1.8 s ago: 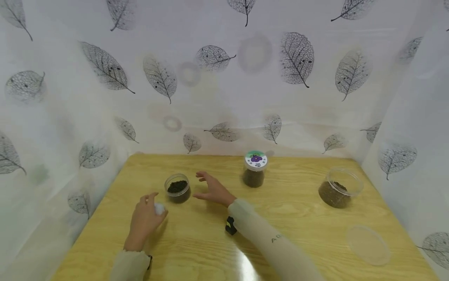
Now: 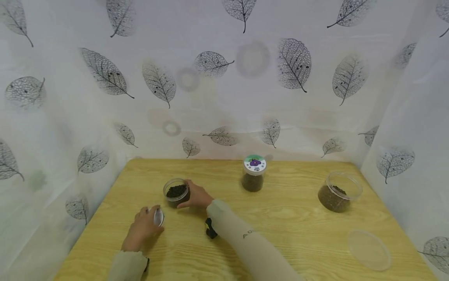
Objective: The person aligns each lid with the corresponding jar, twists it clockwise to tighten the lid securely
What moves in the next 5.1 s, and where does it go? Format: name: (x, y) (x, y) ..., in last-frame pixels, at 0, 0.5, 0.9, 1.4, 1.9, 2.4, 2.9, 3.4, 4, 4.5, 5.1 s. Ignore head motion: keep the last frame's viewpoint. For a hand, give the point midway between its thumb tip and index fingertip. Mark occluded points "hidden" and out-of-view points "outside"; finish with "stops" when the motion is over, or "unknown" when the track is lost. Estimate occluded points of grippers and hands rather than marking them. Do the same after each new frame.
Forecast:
small clear jar of dark tea: (177, 194) (177, 194) (179, 195) (178, 195) (184, 195) (193, 195) (202, 197) (215, 203) (237, 207) (250, 211) (252, 215)
round silver lid: (158, 217) (159, 217) (158, 217) (157, 218) (156, 219) (157, 215) (164, 208) (175, 207) (198, 207) (218, 213) (225, 212)
left hand: (160, 218) (159, 218) (159, 218) (158, 218) (158, 219) (158, 215) (168, 205) (181, 203) (204, 206) (223, 211) (231, 211)
right hand: (179, 193) (179, 194) (180, 195) (179, 196) (185, 196) (195, 197) (204, 198) (217, 204) (238, 209) (250, 212) (253, 216)

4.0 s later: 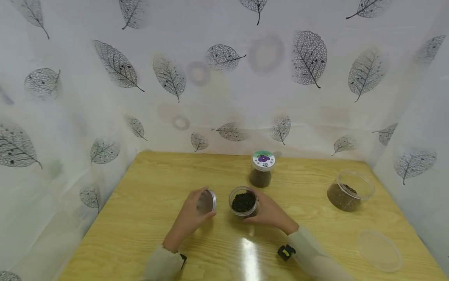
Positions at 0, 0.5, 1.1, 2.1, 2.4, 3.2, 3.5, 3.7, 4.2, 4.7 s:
small clear jar of dark tea: (244, 203) (257, 207) (259, 212) (263, 215) stops
round silver lid: (206, 202) (225, 208) (232, 208) (247, 209) (248, 209) stops
left hand: (211, 200) (230, 206) (238, 207) (252, 207) (254, 207) (255, 208) (255, 208) (256, 208) (256, 209) (256, 212)
right hand: (245, 205) (257, 209) (260, 213) (258, 215) stops

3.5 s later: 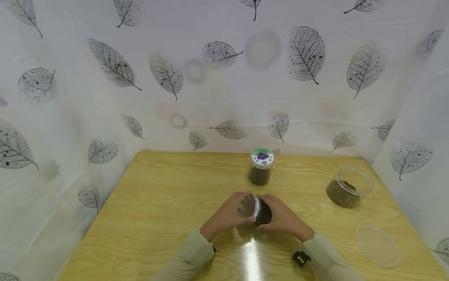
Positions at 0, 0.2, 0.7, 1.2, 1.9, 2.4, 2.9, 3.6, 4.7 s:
left hand: (254, 206) (255, 206) (255, 207) (255, 210) (253, 206) (251, 207) (251, 208) (249, 211) (245, 214)

